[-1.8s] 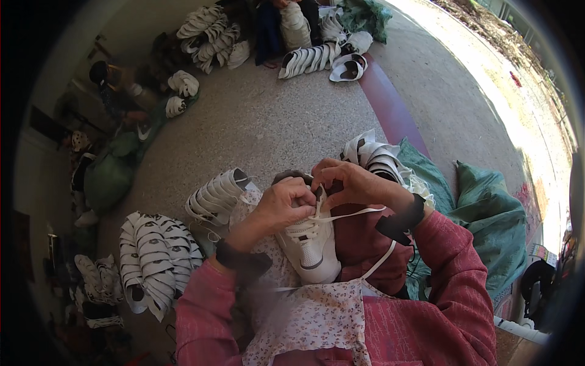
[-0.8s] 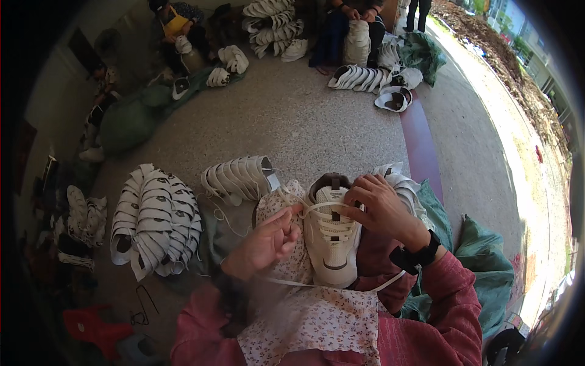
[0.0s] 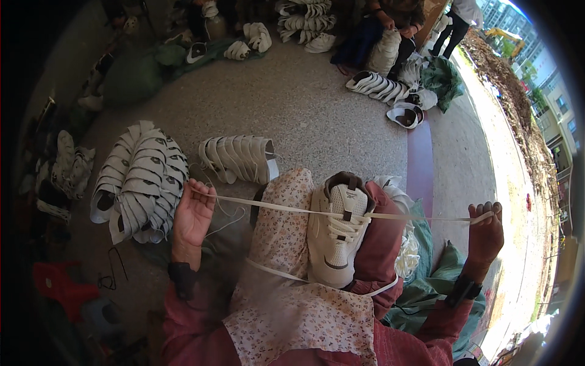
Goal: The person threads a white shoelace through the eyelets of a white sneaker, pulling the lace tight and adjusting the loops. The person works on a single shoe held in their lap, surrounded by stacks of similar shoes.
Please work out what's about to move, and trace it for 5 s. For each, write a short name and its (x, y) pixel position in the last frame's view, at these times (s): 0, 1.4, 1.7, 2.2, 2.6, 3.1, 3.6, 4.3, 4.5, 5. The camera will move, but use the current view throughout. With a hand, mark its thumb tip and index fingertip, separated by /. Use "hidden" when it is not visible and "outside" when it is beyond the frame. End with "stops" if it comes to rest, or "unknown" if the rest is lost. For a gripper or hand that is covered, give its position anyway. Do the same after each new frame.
white shoelace: (343, 216) (329, 217) (330, 217) (326, 218) (329, 220) (344, 222) (365, 213) (361, 213) (360, 214) (346, 188)
left hand: (184, 183)/(192, 180) (316, 211)/(311, 212) (322, 211)/(318, 210) (322, 210)/(328, 198) (327, 214)/(325, 204) (332, 223)/(324, 216) (321, 225)/(313, 221) (357, 200)/(356, 186) (363, 194)/(361, 186) (390, 199)/(382, 201)
right hand: (496, 214)/(494, 208) (335, 226)/(331, 215) (335, 226)/(331, 217) (349, 209)/(347, 201) (336, 210)/(335, 206) (374, 180)/(363, 187) (453, 186)/(445, 181) (388, 195)/(382, 199) (419, 184)/(409, 187) (402, 172)/(387, 182)

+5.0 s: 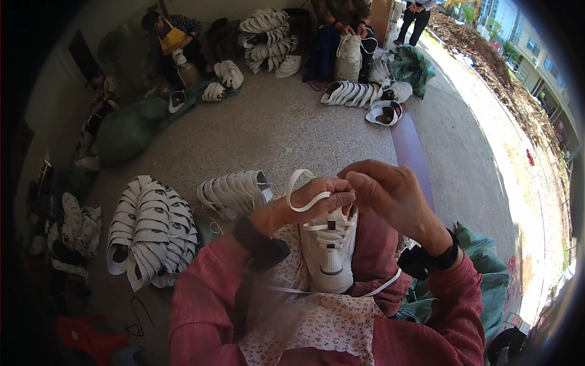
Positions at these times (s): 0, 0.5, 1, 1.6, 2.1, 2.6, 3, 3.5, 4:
white shoelace: (315, 201) (334, 212) (336, 216) (333, 221) (341, 224) (343, 226) (344, 227) (340, 228) (336, 221)
left hand: (358, 201)/(357, 205) (360, 189)/(360, 192) (282, 183)/(288, 197) (238, 226)/(236, 228) (348, 213)/(349, 208) (347, 219)/(348, 216) (346, 221)/(348, 217) (347, 220)/(348, 216) (329, 202)/(323, 201)
right hand: (357, 174)/(350, 187) (349, 204)/(344, 207) (395, 187)/(395, 191) (411, 205)/(402, 205) (365, 226)/(360, 232) (372, 218)/(368, 225) (363, 220)/(359, 226) (361, 218)/(356, 229) (380, 203)/(367, 205)

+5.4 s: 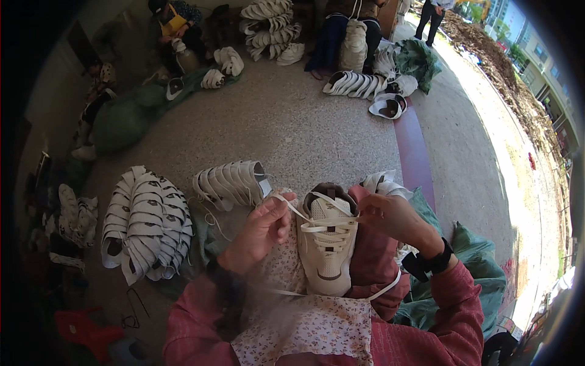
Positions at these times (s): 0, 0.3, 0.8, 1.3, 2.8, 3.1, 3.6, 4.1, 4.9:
white shoelace: (324, 222) (316, 213) (302, 211) (295, 210) (321, 229) (321, 230) (322, 230) (319, 224) (334, 219)
left hand: (282, 201)/(293, 199) (247, 171)/(260, 174) (208, 180)/(231, 170) (180, 173)/(204, 165) (300, 221)/(296, 224) (301, 219)/(295, 222) (302, 218)/(298, 219) (294, 231)/(294, 224) (309, 220)/(303, 221)
right hand: (365, 217)/(365, 210) (361, 217)/(364, 212) (356, 208)/(348, 202) (339, 223)/(336, 218) (318, 215)/(314, 211) (319, 217)/(313, 212) (316, 216)/(313, 211) (330, 208)/(334, 208) (401, 176)/(405, 177)

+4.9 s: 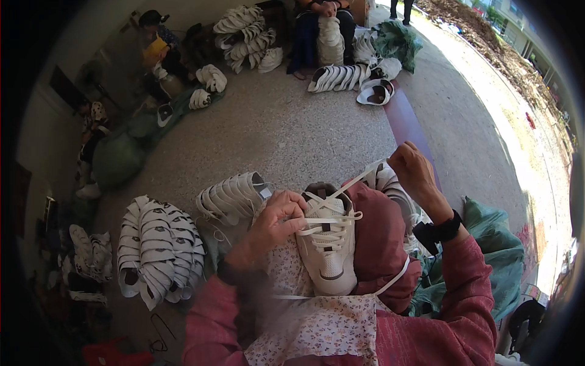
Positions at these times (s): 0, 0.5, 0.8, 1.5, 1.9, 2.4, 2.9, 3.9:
white sneaker upper: (327, 242) (328, 242) (328, 242) (329, 243) (330, 245) (331, 245) (331, 245) (302, 229)
white shoelace: (329, 218) (326, 225) (327, 224) (330, 223) (330, 224) (326, 228) (326, 228) (275, 209)
left hand: (303, 224)/(299, 225) (301, 237)/(295, 233) (300, 239)/(294, 232) (308, 242)/(306, 232) (311, 238)/(307, 231) (298, 243)/(300, 239) (299, 236)/(304, 230) (259, 210)/(266, 183)
right hand: (392, 162)/(398, 163) (360, 226)/(354, 215) (355, 228)/(352, 220) (348, 230)/(346, 221) (355, 230)/(354, 223) (349, 233)/(350, 227) (362, 237)/(354, 220) (371, 234)/(370, 201)

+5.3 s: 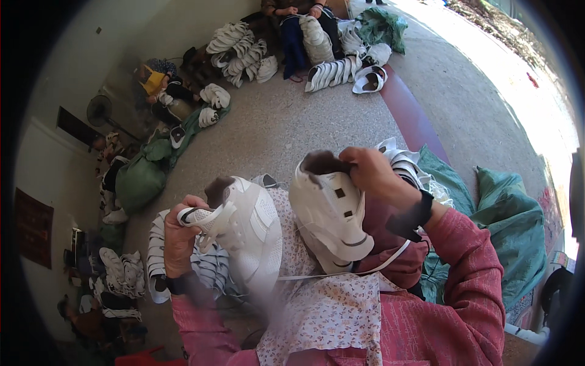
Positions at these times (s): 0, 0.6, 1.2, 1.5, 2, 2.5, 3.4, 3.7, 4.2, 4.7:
white sneaker upper: (245, 231) (332, 234) (328, 250) hidden hidden hidden hidden hidden hidden hidden
white shoelace: (208, 233) (341, 215) hidden hidden hidden hidden hidden hidden hidden hidden
white sneaker upper: (331, 209) (378, 163) (338, 199) (320, 205) (331, 220) (326, 227) (323, 221) (316, 224) (321, 218) (320, 219)
left hand: (203, 231)/(199, 215) (353, 198)/(355, 185) (323, 201)/(325, 183) (275, 201)/(271, 190) (323, 192)/(298, 169) (326, 219)/(296, 188) (292, 194)/(294, 180) (287, 204)/(289, 191) (290, 203)/(296, 188) (289, 204)/(294, 189)
right hand: (354, 168)/(345, 159) (394, 150)/(387, 142) (364, 163)/(355, 155) (329, 171)/(324, 157) (320, 171)/(321, 171) (319, 194)/(326, 170) (444, 183)/(438, 181) (434, 218)/(434, 206) (426, 233)/(426, 231) (424, 223)/(424, 221)

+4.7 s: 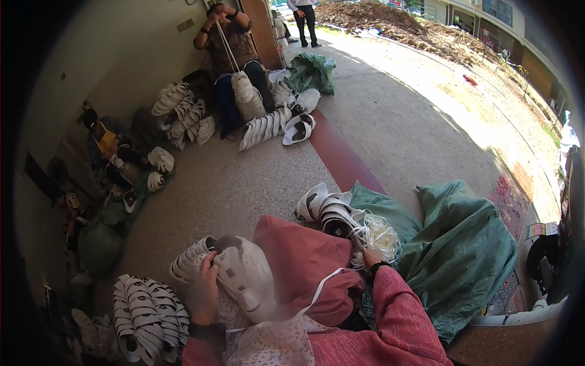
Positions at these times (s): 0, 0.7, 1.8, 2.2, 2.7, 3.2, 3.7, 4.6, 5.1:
white shoelace: (359, 242) (353, 233) (280, 264) (262, 258) (293, 275) (311, 284) (295, 291) (317, 290) (315, 286)
left hand: (213, 267)/(218, 253) (217, 267)/(219, 254) (178, 318)/(191, 332) (120, 306)/(128, 316) (133, 311)/(132, 300) (130, 310)/(132, 303) (126, 362)/(145, 363) unknown
right hand: (365, 256)/(365, 254) (366, 224)/(364, 231) (409, 175)/(406, 163) (412, 183)/(411, 173) (430, 206)/(429, 201) (452, 216)/(447, 211) (452, 218)/(446, 222) (457, 227)/(454, 227) (451, 228)/(448, 228)

